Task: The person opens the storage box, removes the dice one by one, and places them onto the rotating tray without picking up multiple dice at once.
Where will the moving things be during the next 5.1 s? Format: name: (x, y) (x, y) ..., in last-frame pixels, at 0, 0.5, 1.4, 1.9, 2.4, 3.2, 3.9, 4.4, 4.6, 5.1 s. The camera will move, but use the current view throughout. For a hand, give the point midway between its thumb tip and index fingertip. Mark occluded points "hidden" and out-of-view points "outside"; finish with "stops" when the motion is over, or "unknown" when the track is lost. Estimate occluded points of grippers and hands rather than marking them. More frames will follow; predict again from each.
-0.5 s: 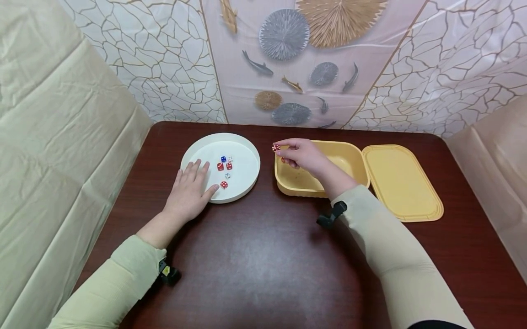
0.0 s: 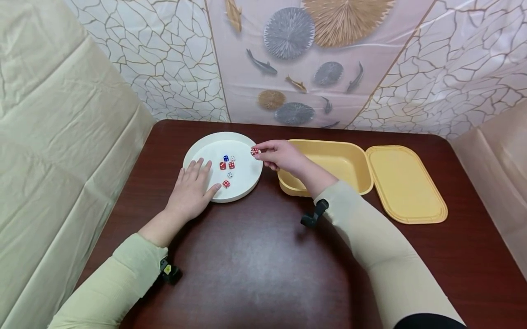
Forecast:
red die with white pips: (255, 151) (242, 158) (238, 176) stops
right hand: (258, 154) (246, 161) (244, 178) (244, 178) (246, 165) (285, 151) (296, 154) (294, 156) (293, 157) (290, 160)

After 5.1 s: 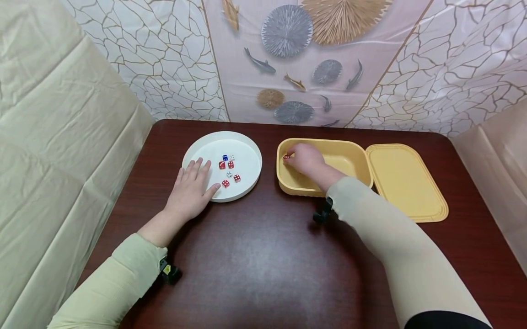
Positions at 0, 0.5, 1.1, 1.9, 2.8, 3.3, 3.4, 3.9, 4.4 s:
red die with white pips: (287, 157) (286, 157) (287, 151) (274, 144) (245, 148) (239, 160) (239, 163) (240, 168) (239, 169)
right hand: (290, 159) (288, 159) (289, 153) (277, 145) (250, 150) (244, 162) stops

